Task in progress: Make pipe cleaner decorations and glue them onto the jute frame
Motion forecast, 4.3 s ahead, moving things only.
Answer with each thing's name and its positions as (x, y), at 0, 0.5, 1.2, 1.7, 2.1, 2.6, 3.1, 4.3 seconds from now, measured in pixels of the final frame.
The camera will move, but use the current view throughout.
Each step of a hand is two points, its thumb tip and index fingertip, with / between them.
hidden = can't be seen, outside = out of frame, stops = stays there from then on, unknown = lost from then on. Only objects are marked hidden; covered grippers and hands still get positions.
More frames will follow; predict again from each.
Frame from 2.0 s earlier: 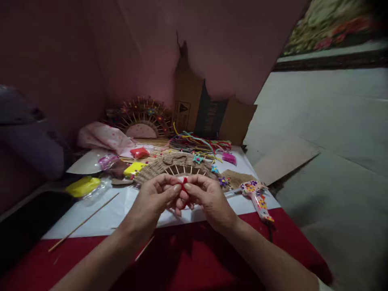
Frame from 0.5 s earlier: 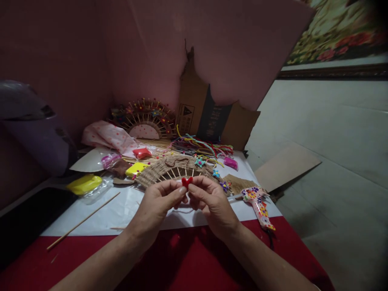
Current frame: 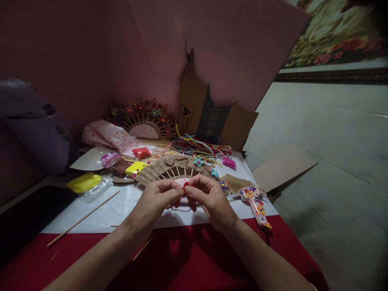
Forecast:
red pipe cleaner: (186, 187) (186, 189) (189, 189) (189, 188) (187, 188) (187, 191) (189, 196) (195, 202)
left hand: (186, 189)/(180, 201) (190, 189)/(190, 197) (185, 192)/(189, 199) (186, 192)/(190, 193) (188, 188)/(189, 193) (189, 191)/(186, 181) (188, 192)/(187, 191) (185, 195)/(192, 201)
right hand: (187, 188)/(188, 189) (189, 182)/(189, 189) (192, 179)/(193, 185) (193, 179)/(194, 185) (192, 182)/(192, 188) (189, 181)/(189, 185) (188, 184)/(189, 191) (189, 185)/(191, 193)

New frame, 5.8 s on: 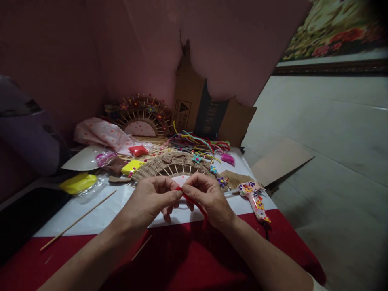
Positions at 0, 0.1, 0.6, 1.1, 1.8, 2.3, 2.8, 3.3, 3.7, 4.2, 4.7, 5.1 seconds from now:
red pipe cleaner: (182, 192) (183, 193) (184, 195) (189, 195) (189, 199) (190, 196) (191, 197) (188, 195) (186, 191) (184, 193) (183, 192) (185, 190)
left hand: (187, 192)/(179, 198) (187, 196)/(180, 199) (188, 198)/(183, 203) (183, 192)/(188, 187) (178, 189)/(184, 196) (177, 190)/(188, 193) (176, 193)/(185, 197) (182, 190)/(185, 191) (190, 191)/(184, 195) (189, 197)/(181, 196) (192, 197)/(184, 200) (193, 191)/(189, 199)

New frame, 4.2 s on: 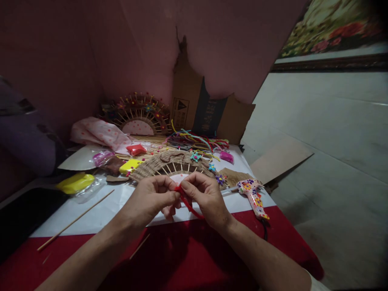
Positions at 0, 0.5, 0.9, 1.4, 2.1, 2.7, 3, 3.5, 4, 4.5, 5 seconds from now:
red pipe cleaner: (181, 192) (180, 191) (183, 189) (175, 179) (178, 192) (179, 191) (179, 186) (181, 189) (181, 190) (184, 188) (184, 193)
left hand: (186, 195)/(178, 195) (190, 195)/(182, 198) (190, 189)/(186, 197) (178, 179)/(175, 188) (181, 192)/(174, 200) (184, 188)/(176, 198) (184, 185)/(179, 191) (185, 188)/(182, 191) (184, 190)/(186, 188) (186, 188)/(187, 192) (189, 190)/(190, 195)
right hand: (182, 182)/(184, 190) (183, 182)/(183, 191) (184, 180)/(185, 189) (179, 188)/(181, 194) (179, 201)/(172, 186) (181, 185)/(180, 187) (183, 181)/(183, 184) (182, 182)/(183, 185) (184, 181)/(184, 184) (186, 178)/(184, 181) (185, 179)/(185, 187)

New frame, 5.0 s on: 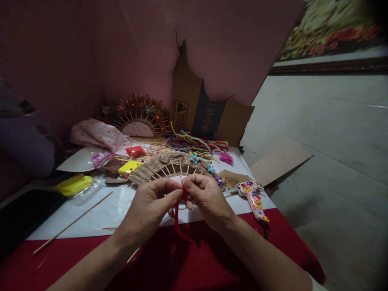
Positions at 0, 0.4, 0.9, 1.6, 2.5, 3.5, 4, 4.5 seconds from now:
red pipe cleaner: (183, 195) (181, 186) (179, 191) (178, 192) (181, 183) (180, 183) (180, 185) (179, 188)
left hand: (188, 191)/(189, 197) (182, 184)/(182, 188) (181, 185)/(179, 195) (180, 185)/(178, 191) (182, 185)/(183, 186) (179, 183)/(179, 184) (183, 189)/(179, 194) (178, 185)/(176, 186)
right hand: (184, 181)/(184, 189) (188, 174)/(181, 180) (182, 184)/(184, 186) (180, 185)/(180, 188) (181, 184)/(180, 183) (182, 181)/(181, 183) (181, 182)/(181, 185) (179, 185)/(178, 187)

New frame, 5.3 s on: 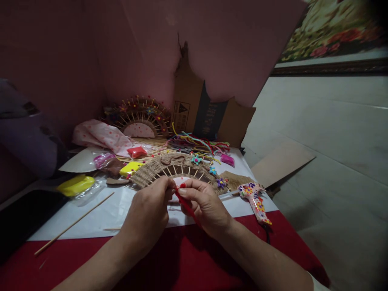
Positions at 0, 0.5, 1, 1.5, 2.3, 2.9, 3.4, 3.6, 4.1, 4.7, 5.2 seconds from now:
red pipe cleaner: (181, 196) (187, 195) (184, 195) (182, 187) (181, 187) (177, 187) (178, 189) (178, 190) (178, 190) (177, 192) (180, 191)
left hand: (170, 191)/(174, 195) (176, 190)/(180, 194) (168, 190)/(179, 194) (179, 195)/(194, 197) (184, 187)/(180, 189) (178, 188)/(175, 189) (179, 187)/(175, 190) (180, 187)/(176, 190) (181, 187)/(177, 188) (181, 190)/(178, 187) (182, 187)/(179, 187)
right hand: (180, 191)/(180, 192) (183, 189)/(181, 190) (179, 189)/(180, 194) (184, 182)/(183, 183) (184, 186)/(181, 185) (181, 186)/(180, 191) (181, 184)/(179, 193) (182, 184)/(182, 191) (182, 185)/(182, 192) (180, 185)/(179, 193) (186, 178)/(180, 190)

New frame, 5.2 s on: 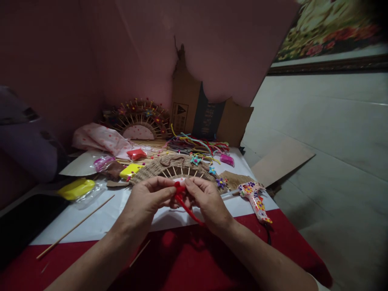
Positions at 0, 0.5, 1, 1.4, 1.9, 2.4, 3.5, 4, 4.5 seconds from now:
red pipe cleaner: (179, 192) (179, 193) (180, 193) (183, 197) (182, 199) (178, 192) (173, 188) (175, 193) (176, 198)
left hand: (181, 188)/(178, 188) (182, 187)/(183, 183) (182, 189)/(180, 188) (184, 191)/(179, 181) (185, 190)/(179, 182) (181, 185)/(175, 178) (176, 184)/(171, 176) (177, 187)/(177, 183) (183, 198)/(178, 189)
right hand: (185, 179)/(180, 191) (182, 185)/(183, 193) (182, 185)/(182, 192) (185, 185)/(181, 190) (183, 186)/(183, 193) (182, 187)/(183, 186) (181, 190)/(179, 193) (188, 185)/(183, 190) (188, 188)/(183, 192)

